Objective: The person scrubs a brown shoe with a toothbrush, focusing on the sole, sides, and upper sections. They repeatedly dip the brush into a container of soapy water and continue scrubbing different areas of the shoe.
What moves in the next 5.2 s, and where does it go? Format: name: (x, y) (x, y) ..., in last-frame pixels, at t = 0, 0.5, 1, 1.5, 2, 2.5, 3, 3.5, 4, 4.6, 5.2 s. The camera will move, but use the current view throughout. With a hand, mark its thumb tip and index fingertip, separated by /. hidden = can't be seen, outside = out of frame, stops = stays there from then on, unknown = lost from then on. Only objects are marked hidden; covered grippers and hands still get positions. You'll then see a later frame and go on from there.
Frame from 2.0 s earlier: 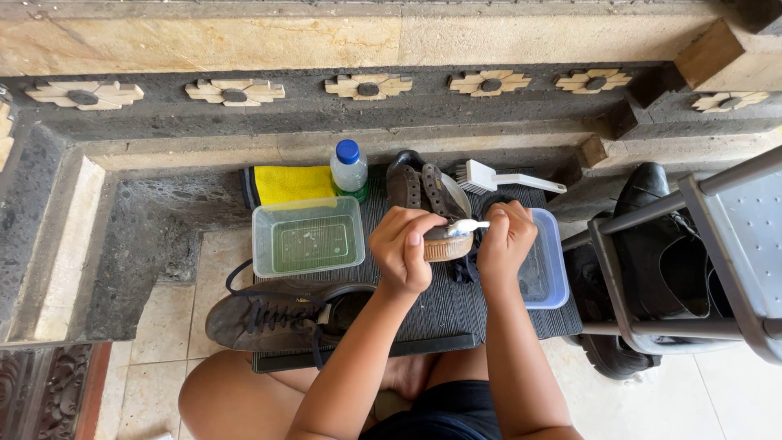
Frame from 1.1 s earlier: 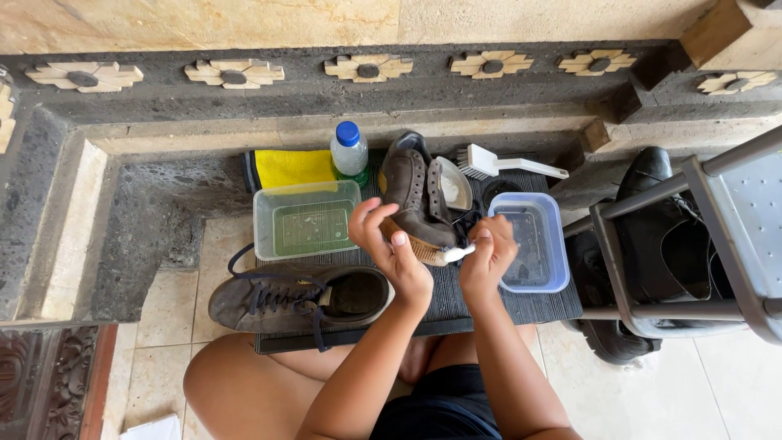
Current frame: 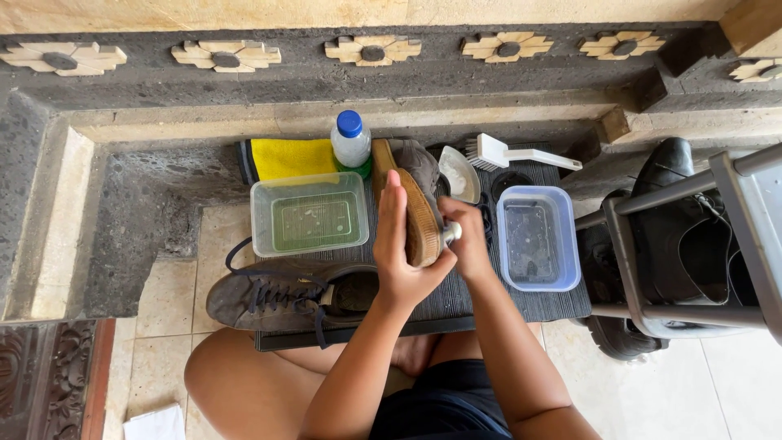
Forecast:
white and purple toothbrush: (453, 230) (480, 172) (453, 194) (461, 162) (454, 187) (448, 185) (474, 178) (461, 184) (472, 173) (469, 172) (437, 174)
left hand: (438, 243)/(399, 187) (448, 246)/(407, 196) (449, 253)/(413, 196) (442, 251)/(408, 191) (442, 252)/(405, 192) (438, 250)/(401, 192) (448, 249)/(404, 194) stops
right hand: (447, 207)/(443, 231) (472, 164)/(477, 173) (437, 204)/(448, 210) (443, 156)/(459, 165) (436, 194)/(454, 200) (434, 190)/(445, 198) (466, 169)/(471, 185) (448, 181)/(459, 194) (465, 170)/(477, 183) (463, 166)/(466, 182) (426, 155)/(438, 180)

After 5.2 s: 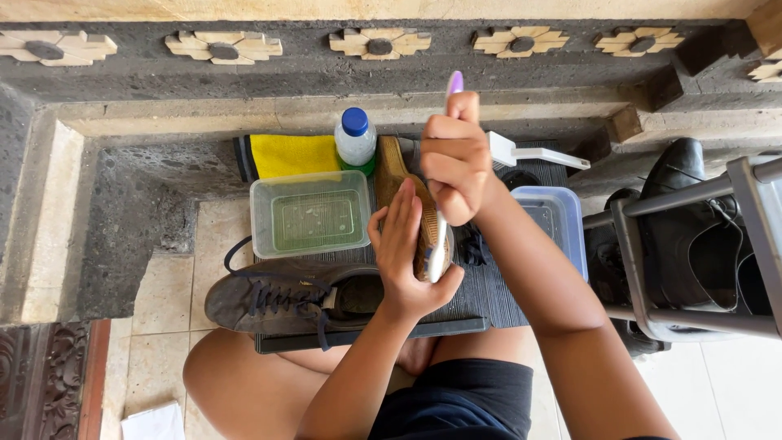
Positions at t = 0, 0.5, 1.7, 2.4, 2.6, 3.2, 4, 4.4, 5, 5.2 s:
white and purple toothbrush: (446, 178) (428, 180) (440, 185) (432, 203) (439, 168) (433, 208) (438, 203) (434, 202) (425, 170) (428, 196)
left hand: (452, 253)/(416, 200) (449, 259)/(418, 199) (446, 264)/(410, 204) (446, 270)/(417, 214) (445, 269)/(416, 212) (443, 271)/(414, 214) (447, 273)/(412, 218) (442, 272)/(410, 216) (442, 274)/(409, 216) (443, 275)/(416, 217)
right hand: (435, 159)/(446, 183) (416, 171)/(424, 187) (430, 172)/(433, 186) (421, 185)/(432, 197) (434, 149)/(441, 164) (423, 197)/(433, 213) (427, 188)/(438, 202) (421, 181)/(435, 196) (420, 153)/(430, 168) (416, 179)/(431, 193)

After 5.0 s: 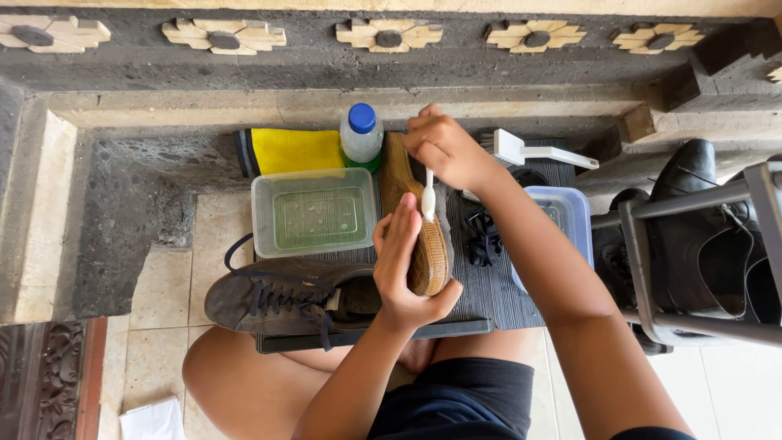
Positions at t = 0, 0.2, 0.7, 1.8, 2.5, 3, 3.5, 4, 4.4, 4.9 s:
brown shoe without laces: (422, 213) (418, 213) (430, 218) (432, 220) (428, 219) (426, 219) (438, 196) (456, 155) (444, 130) (440, 142)
white and purple toothbrush: (430, 166) (432, 194) (448, 195) (432, 139) (468, 173) (462, 236) (478, 196) (482, 158) (484, 165) (443, 218)
left hand: (446, 274)/(414, 215) (447, 276)/(421, 216) (465, 290)/(413, 211) (469, 299)/(420, 223) (461, 288)/(420, 211) (457, 264)/(393, 206) (457, 233)/(424, 159) (468, 195)/(449, 105) (467, 142)/(432, 69) (448, 110)/(422, 47)
right hand: (425, 149)/(435, 164) (420, 175)/(435, 190) (436, 175)/(450, 190) (428, 133)/(435, 143) (482, 180)/(465, 176) (447, 264)/(432, 187) (433, 234)/(442, 147) (447, 196)/(450, 168) (450, 173)/(464, 119) (442, 218)/(436, 217)

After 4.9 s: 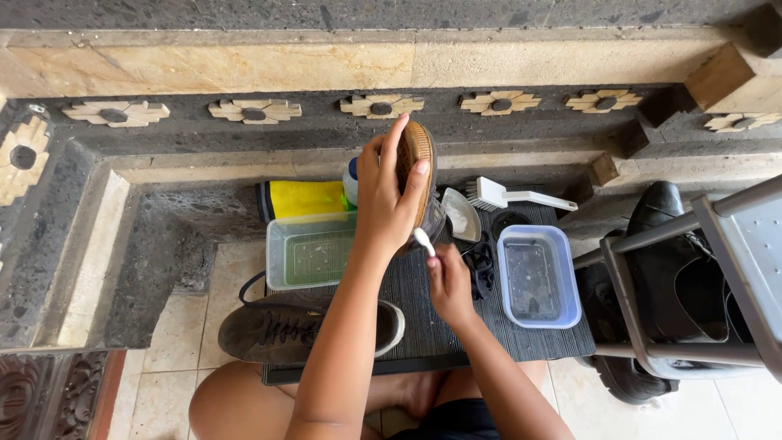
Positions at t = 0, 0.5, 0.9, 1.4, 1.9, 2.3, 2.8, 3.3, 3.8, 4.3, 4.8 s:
brown shoe without laces: (419, 189) (417, 193) (415, 200) (418, 211) (425, 226) (429, 248) (423, 258) stops
white and purple toothbrush: (435, 259) (424, 270) (472, 259) (463, 252) (485, 263) (485, 265) (461, 258) (462, 254) (446, 244) (457, 240) (451, 214)
left hand: (424, 164)/(402, 119) (420, 163)/(402, 119) (412, 166)/(398, 122) (412, 162)/(418, 129) (410, 174)/(395, 142) (437, 236)/(416, 199) (425, 276)/(420, 232) (431, 288)/(414, 242) (417, 286)/(415, 244) (422, 259)/(425, 248) (426, 228)/(425, 210)
right hand: (434, 259)/(429, 259) (420, 272)/(418, 271) (445, 260)/(447, 255) (437, 261)/(446, 240) (449, 266)/(457, 255) (449, 271)/(457, 260) (438, 259)/(439, 255) (448, 257)/(433, 247) (436, 269)/(438, 254) (456, 254)/(453, 251) (443, 231)/(447, 232)

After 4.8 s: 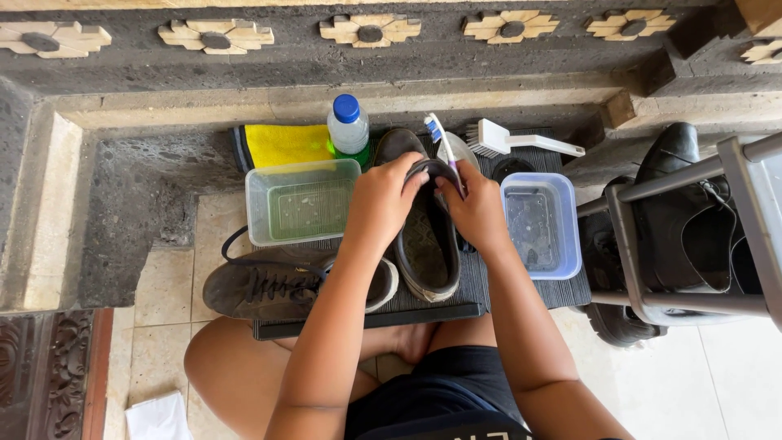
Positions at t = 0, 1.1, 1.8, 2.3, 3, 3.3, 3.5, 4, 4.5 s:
white and purple toothbrush: (451, 161) (473, 142) (481, 192) (480, 191) (460, 194) (443, 178) (368, 182) (330, 212) (380, 182)
left hand: (424, 177)/(422, 158) (401, 185)/(386, 150) (398, 225)/(401, 171) (398, 227)/(401, 160) (389, 227)/(405, 222) (420, 247)/(409, 220) (403, 238)/(411, 222) (401, 236)/(408, 226) (405, 244)/(407, 218)
right hand: (442, 180)/(445, 182) (463, 168)/(455, 151) (453, 227)/(465, 215) (461, 211)/(475, 213) (450, 217)/(459, 213) (456, 191)/(443, 186) (395, 183)/(381, 182) (346, 201)/(338, 213) (405, 183)/(385, 179)

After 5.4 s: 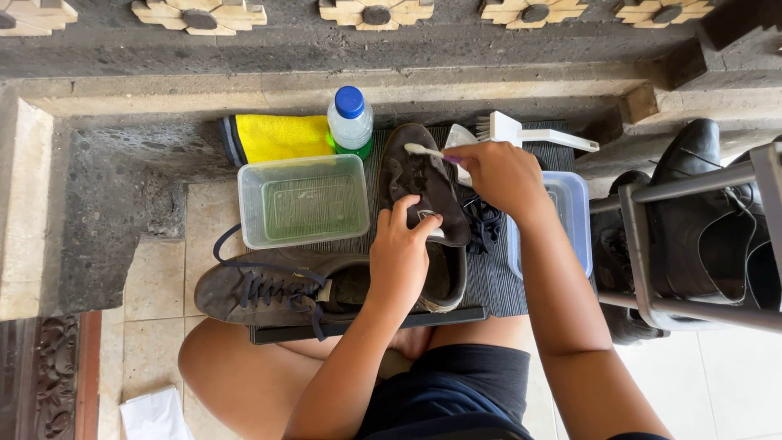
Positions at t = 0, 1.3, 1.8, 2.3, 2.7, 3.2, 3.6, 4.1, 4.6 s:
white and purple toothbrush: (455, 159) (451, 217) (475, 164) (466, 186) (466, 192) (472, 187) (359, 200) (333, 216) (466, 183)
left hand: (415, 238)/(434, 224) (414, 241)/(432, 223) (412, 227)/(382, 181) (387, 228)/(397, 202) (426, 248)/(435, 210) (429, 248)/(444, 233) (419, 239)/(430, 235) (421, 239)/(428, 236) (426, 249)/(430, 231)
right hand: (467, 161)/(448, 156) (465, 239)/(449, 217) (478, 193)/(474, 191) (464, 221)/(472, 218) (460, 243)/(453, 205) (453, 224)/(469, 217) (382, 200)/(368, 195) (345, 213)/(339, 214) (487, 203)/(467, 182)

